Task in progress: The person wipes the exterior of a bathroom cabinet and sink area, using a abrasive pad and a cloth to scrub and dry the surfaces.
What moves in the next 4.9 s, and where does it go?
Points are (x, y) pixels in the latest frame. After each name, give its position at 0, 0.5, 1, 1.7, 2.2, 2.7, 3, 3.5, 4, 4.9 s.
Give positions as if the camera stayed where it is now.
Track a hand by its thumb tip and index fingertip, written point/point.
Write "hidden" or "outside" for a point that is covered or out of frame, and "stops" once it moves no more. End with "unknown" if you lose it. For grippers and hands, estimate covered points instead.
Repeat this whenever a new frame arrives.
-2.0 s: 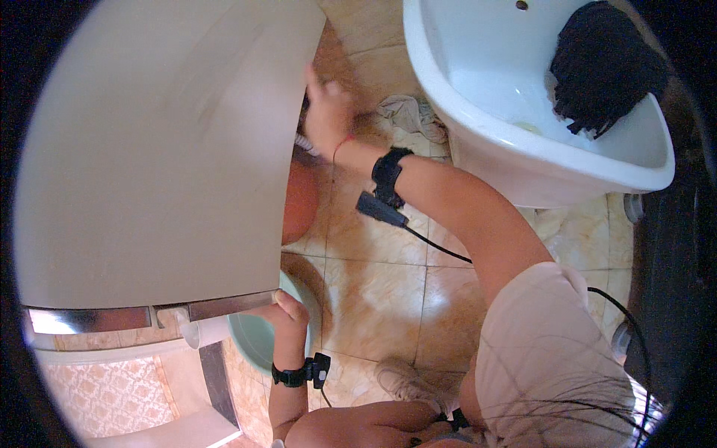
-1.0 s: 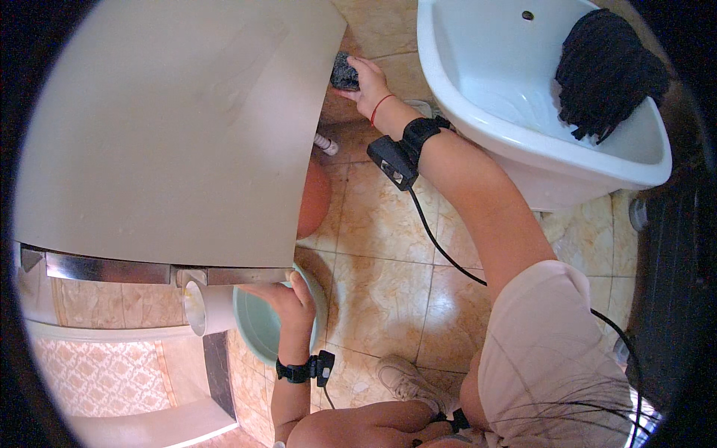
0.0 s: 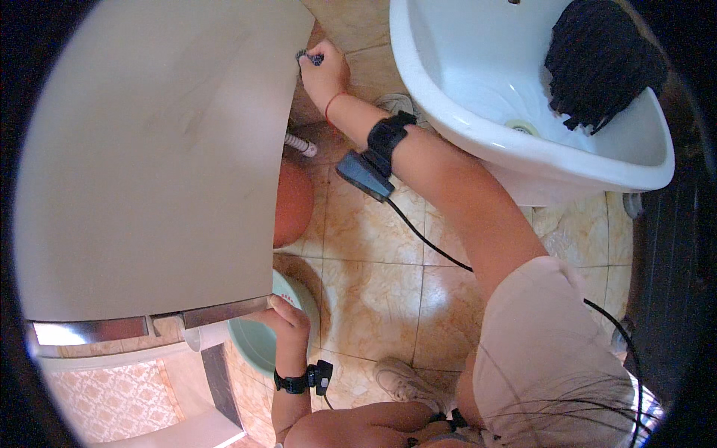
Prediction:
dark steel wool scouring pad: (309, 60) (314, 89) (313, 59) (282, 21) (299, 9) hidden hidden hidden hidden (53, 261)
left hand: (283, 296)/(243, 294) (282, 295)/(242, 293) (273, 302)/(239, 301) (288, 308)/(253, 299) (211, 302)/(188, 287) (231, 295)/(191, 280) (223, 294)/(199, 286) (217, 290)/(176, 282) (214, 287)/(167, 276) (215, 278)/(139, 283)
right hand: (305, 57)/(315, 55) (316, 81)/(324, 79) (313, 50)/(317, 48) (282, 25)/(282, 17) (294, 18)/outside unknown

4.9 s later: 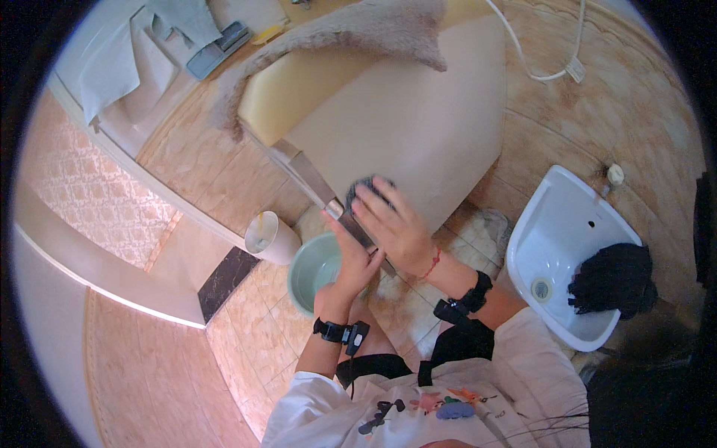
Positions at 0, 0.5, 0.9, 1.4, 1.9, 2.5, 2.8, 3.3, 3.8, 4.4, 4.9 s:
dark steel wool scouring pad: (369, 196) (356, 200) (361, 202) (404, 227) (428, 224) (482, 171) (468, 173) (502, 120) (515, 128) (511, 135) (516, 131)
left hand: (387, 250)/(342, 217) (387, 249)/(345, 220) (396, 254)/(357, 223) (381, 264)/(353, 228) (376, 263)/(351, 235) (373, 262)/(350, 238) (367, 262)/(341, 236) (366, 261)/(338, 236) (363, 263)/(338, 238) (355, 262)/(326, 238) (356, 263)/(328, 237)
right hand: (375, 227)/(360, 203) (360, 226)/(348, 206) (365, 229)/(354, 211) (415, 242)/(408, 226) (438, 238)/(437, 220) (476, 183)/(487, 164) (466, 185)/(476, 167) (490, 131)/(494, 117) (502, 134)/(506, 123) (500, 139)/(501, 132) (500, 135)/(502, 126)

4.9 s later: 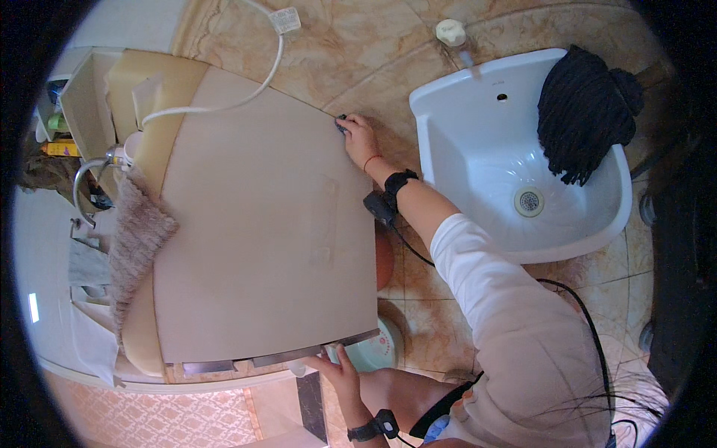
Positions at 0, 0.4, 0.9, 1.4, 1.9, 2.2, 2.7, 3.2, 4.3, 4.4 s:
dark steel wool scouring pad: (342, 124) (343, 125) (386, 138) (362, 127) (439, 127) (522, 200) stops
gray-brown fluffy cloth: (137, 235) (137, 235) (137, 235) (137, 235) (137, 235) (137, 235) (156, 262) (177, 313) (208, 235) (209, 246)
left hand: (343, 349)/(306, 349) (344, 348)/(305, 348) (352, 345)/(315, 345) (352, 345)/(316, 343) (352, 340)/(307, 341) (350, 342)/(304, 340) (179, 376)/(150, 370) (166, 407)/(152, 402) (220, 371)/(199, 364) (220, 367)/(199, 360)
right hand: (350, 132)/(343, 123) (355, 132)/(348, 127) (385, 144)/(384, 137) (371, 132)/(372, 118) (444, 130)/(446, 123) (296, 164)/(274, 151) (149, 229)/(133, 233) (138, 270)/(118, 262) (165, 258)/(131, 252) (170, 276)/(134, 270)

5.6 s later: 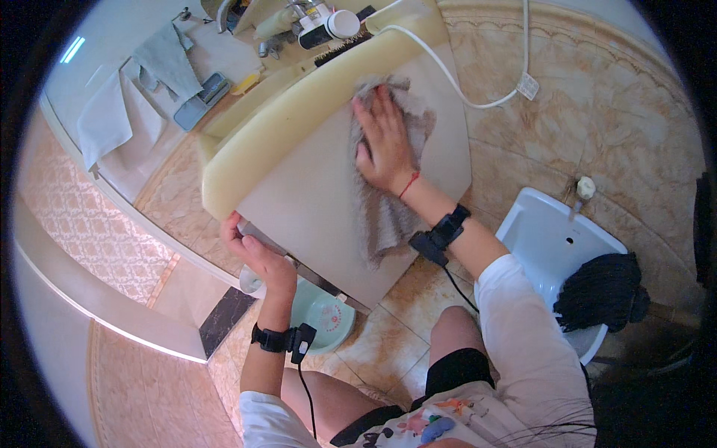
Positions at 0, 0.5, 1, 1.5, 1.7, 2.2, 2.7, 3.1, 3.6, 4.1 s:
gray-brown fluffy cloth: (387, 168) (443, 129) (454, 188) (453, 210) (454, 213) (449, 228) (372, 314) (369, 273) (404, 179) (439, 223)
left hand: (252, 235)/(244, 214) (249, 243)/(235, 218) (254, 240)/(237, 214) (254, 241)/(238, 216) (255, 238)/(238, 214) (259, 237)/(239, 214) (259, 235)/(238, 212) (256, 237)/(238, 216) (247, 238)/(229, 220) (250, 237)/(233, 215)
right hand: (367, 143)/(362, 98) (443, 73)/(454, 51) (461, 151)/(474, 132) (465, 174)/(480, 160) (465, 181)/(480, 168) (442, 225)/(445, 210) (380, 297)/(398, 278) (347, 272)/(363, 239) (401, 136)/(419, 105) (446, 195)/(464, 181)

